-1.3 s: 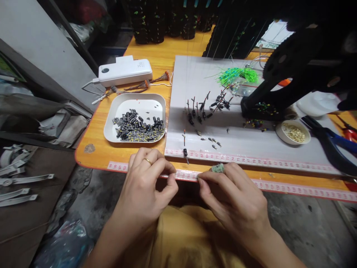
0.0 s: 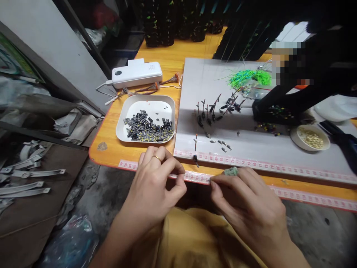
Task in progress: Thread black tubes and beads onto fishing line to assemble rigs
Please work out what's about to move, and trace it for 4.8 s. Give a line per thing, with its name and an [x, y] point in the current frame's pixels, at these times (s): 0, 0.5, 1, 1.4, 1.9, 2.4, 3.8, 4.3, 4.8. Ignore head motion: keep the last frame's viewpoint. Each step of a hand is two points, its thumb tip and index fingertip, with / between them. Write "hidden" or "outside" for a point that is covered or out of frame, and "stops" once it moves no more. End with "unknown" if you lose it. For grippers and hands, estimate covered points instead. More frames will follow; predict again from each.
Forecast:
red-handled scissors: outside outside outside outside outside outside hidden [285, 231] [250, 243]
fishing line rig with black tube: [195, 159] [205, 176] [218, 172] [214, 172] [209, 172] [204, 177] [210, 172] [217, 177] [202, 175]
left hand: [177, 172]/[180, 176] [204, 213]/[211, 217] [260, 192]/[233, 194] [235, 208]/[238, 211] [226, 189]/[240, 191] [240, 203]/[232, 212] [250, 188]/[228, 187] [239, 191]/[251, 207] [228, 190]/[228, 196]
right hand: [216, 181]/[215, 186] [238, 215]/[237, 220] [253, 236]/[241, 235] [255, 232]/[240, 233] [237, 233]/[237, 238] [238, 229]/[226, 241] unknown

